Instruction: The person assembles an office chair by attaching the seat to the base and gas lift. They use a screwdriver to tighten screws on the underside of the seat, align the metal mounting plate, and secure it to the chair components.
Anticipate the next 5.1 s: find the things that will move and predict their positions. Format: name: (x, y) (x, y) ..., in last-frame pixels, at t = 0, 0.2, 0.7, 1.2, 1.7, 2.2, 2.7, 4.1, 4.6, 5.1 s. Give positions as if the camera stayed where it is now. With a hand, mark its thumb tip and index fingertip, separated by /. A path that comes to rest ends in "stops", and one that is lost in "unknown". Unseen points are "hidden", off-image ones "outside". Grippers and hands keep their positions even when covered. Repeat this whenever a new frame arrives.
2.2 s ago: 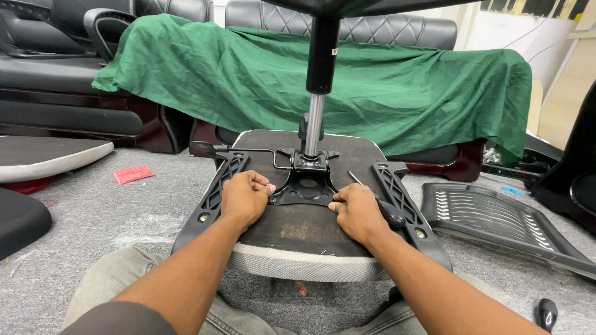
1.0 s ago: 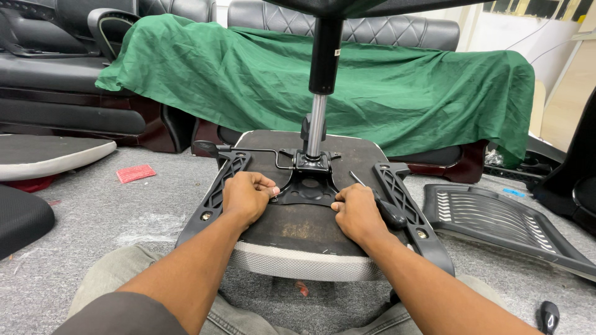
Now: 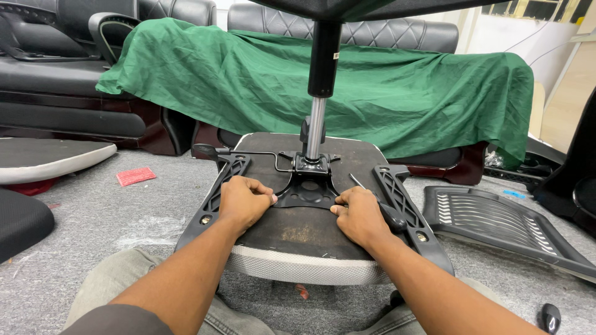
black-handled screwdriver: (385, 211) (379, 206) (366, 193) (360, 156) (325, 152) (304, 148) (288, 142) (278, 145) (274, 142) (267, 143)
left hand: (274, 198)/(270, 195) (270, 198)/(269, 195) (270, 197)/(270, 193) (272, 199)/(271, 193) (274, 199)/(271, 194) (271, 202)/(262, 180) (270, 202)/(268, 185) (272, 204)/(272, 194) stops
right hand: (333, 207)/(338, 200) (343, 209)/(344, 201) (375, 203)/(379, 185) (354, 151)/(371, 135) (322, 135)/(338, 105) (300, 131)/(312, 97) (283, 123)/(300, 91) (269, 125)/(284, 95) (262, 117)/(280, 94) (254, 122)/(268, 95)

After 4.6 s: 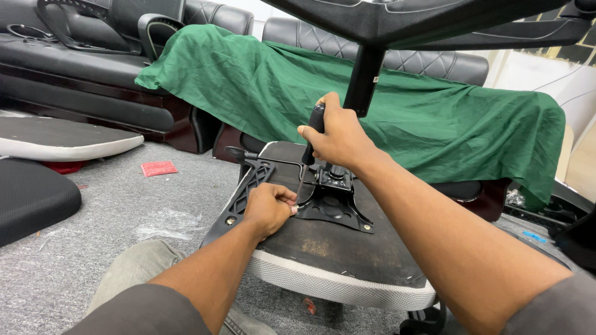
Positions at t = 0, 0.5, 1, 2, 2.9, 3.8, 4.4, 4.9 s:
right hand: (301, 129)/(319, 110) (292, 133)/(308, 109) (286, 138)/(299, 108) (286, 131)/(316, 130) (301, 129)/(329, 140) (305, 135)/(310, 132) (296, 136)/(300, 132) (299, 129)/(327, 136)

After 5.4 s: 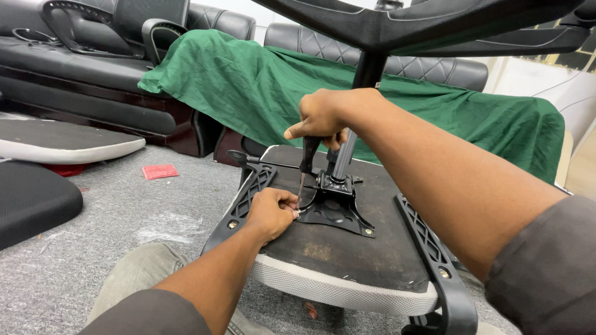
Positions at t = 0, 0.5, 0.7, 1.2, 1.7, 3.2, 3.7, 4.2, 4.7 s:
right hand: (292, 138)/(330, 141) (305, 134)/(329, 131) (312, 140)/(316, 121) (304, 139)/(304, 124) (297, 140)/(307, 127) (294, 135)/(331, 141) (291, 138)/(300, 128) (300, 138)/(301, 132) (299, 136)/(326, 137)

